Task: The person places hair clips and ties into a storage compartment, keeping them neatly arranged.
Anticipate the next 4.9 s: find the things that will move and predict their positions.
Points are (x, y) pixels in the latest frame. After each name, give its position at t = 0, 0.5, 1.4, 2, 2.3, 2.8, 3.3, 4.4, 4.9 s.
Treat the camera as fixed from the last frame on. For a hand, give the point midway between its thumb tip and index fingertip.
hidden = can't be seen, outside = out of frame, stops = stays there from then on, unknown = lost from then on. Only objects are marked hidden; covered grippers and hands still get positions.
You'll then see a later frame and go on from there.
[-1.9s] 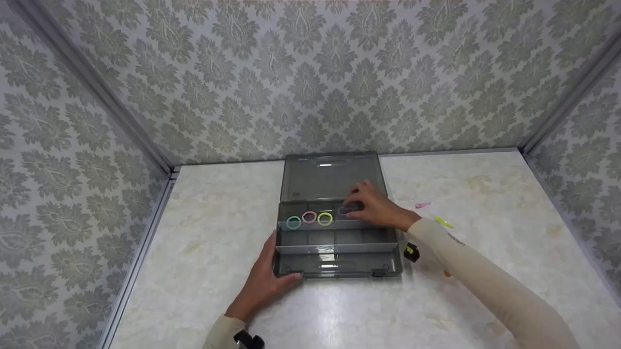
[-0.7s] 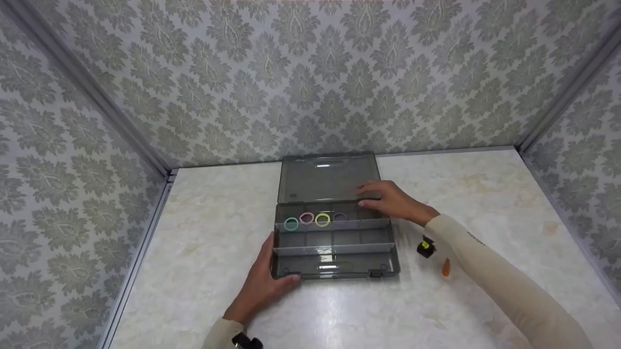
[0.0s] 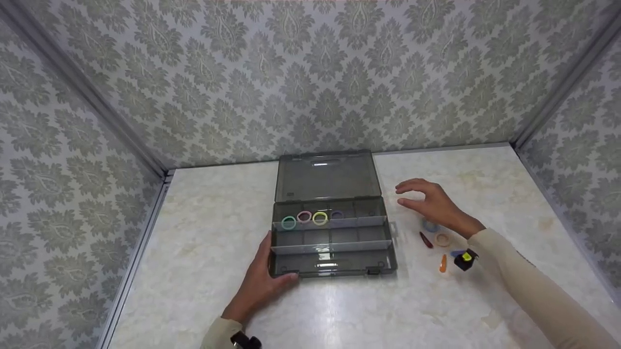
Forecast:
blue hair tie: (430, 226) (430, 226) (430, 224) (429, 222) (429, 222) (420, 214) (404, 208) (375, 204) (365, 205)
right hand: (392, 196) (414, 210) (421, 221) (420, 223) (419, 221) (412, 213) (396, 207) (367, 205) (357, 206)

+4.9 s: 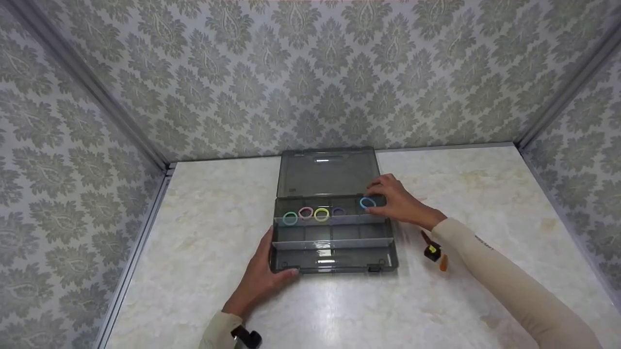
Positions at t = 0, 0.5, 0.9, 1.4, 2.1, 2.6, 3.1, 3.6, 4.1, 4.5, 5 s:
blue hair tie: (368, 203) (357, 207) (355, 209) stops
right hand: (359, 203) (351, 207) (348, 208) (348, 209) (359, 201) (395, 201) (416, 207) (431, 224) (435, 236) stops

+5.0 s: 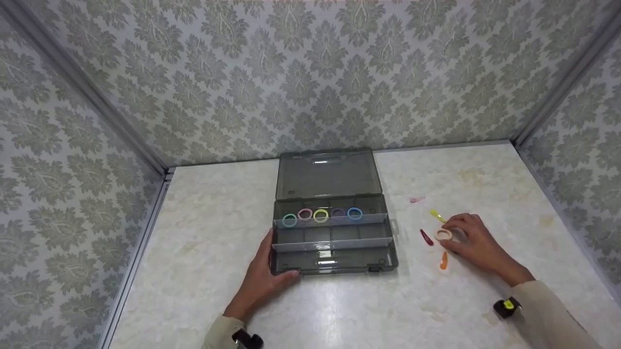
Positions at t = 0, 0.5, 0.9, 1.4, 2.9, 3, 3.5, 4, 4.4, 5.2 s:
peach hair tie: (443, 235) (432, 219) (418, 210) (400, 204) (342, 214) (338, 216) (321, 223) (307, 228) (297, 232) (287, 236)
right hand: (434, 235) (424, 219) (409, 210) (393, 204) (335, 216) (331, 217) (315, 223) (300, 229) (290, 232) (281, 235)

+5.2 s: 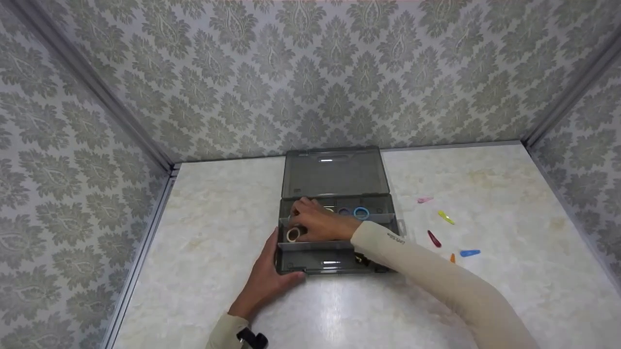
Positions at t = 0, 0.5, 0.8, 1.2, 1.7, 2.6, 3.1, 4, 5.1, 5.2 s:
pink hair clip: (425, 200) (425, 200) (425, 200) (425, 200) (425, 200) (425, 200) (424, 199) (424, 197) (404, 197) (398, 197)
right hand: (286, 234) (299, 229) (317, 223) (339, 216) (362, 209) (353, 208) (384, 195) (412, 197) (391, 197) (386, 198)

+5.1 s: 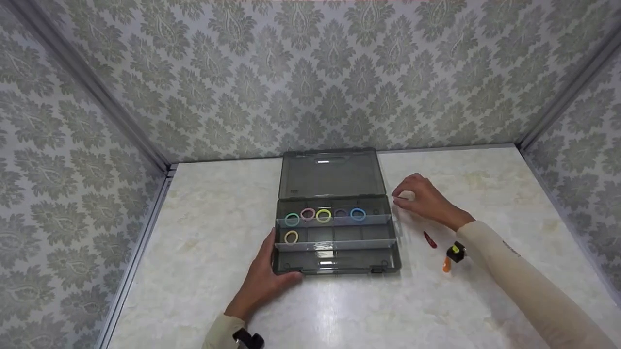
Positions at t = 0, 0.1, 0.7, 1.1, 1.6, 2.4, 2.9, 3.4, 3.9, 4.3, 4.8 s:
peach hair tie: (291, 237) (291, 237) (291, 237) (291, 237) (291, 237) (291, 237) (291, 237) (291, 237) (291, 237) (289, 236) (299, 223)
pink hair clip: (400, 198) (395, 198) (359, 211) (339, 223) (315, 244) (296, 246) hidden hidden hidden hidden (299, 244)
right hand: (387, 198) (382, 199) (353, 212) (333, 224) (310, 240) (291, 243) (292, 233) (294, 239) (286, 240) (287, 237) (299, 227)

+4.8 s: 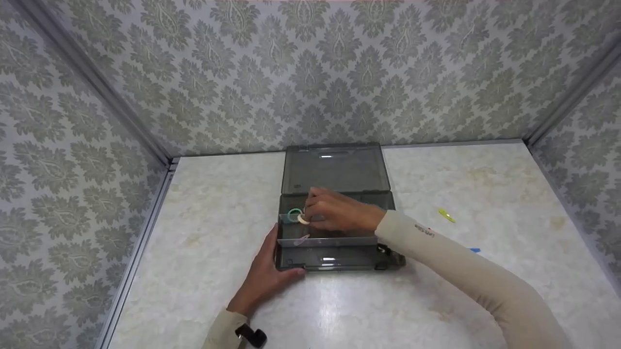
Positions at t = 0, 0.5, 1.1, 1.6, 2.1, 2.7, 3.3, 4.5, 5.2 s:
peach hair tie: (303, 219) (346, 206) (373, 204) (381, 213) stops
red hair clip: (435, 236) (435, 236) (435, 236) (435, 236) (435, 236) (435, 236) (435, 237) (434, 234) (425, 217)
right hand: (303, 222) (344, 211) (370, 208) (380, 204) (394, 202) (415, 216) (424, 237) (423, 233) (416, 218)

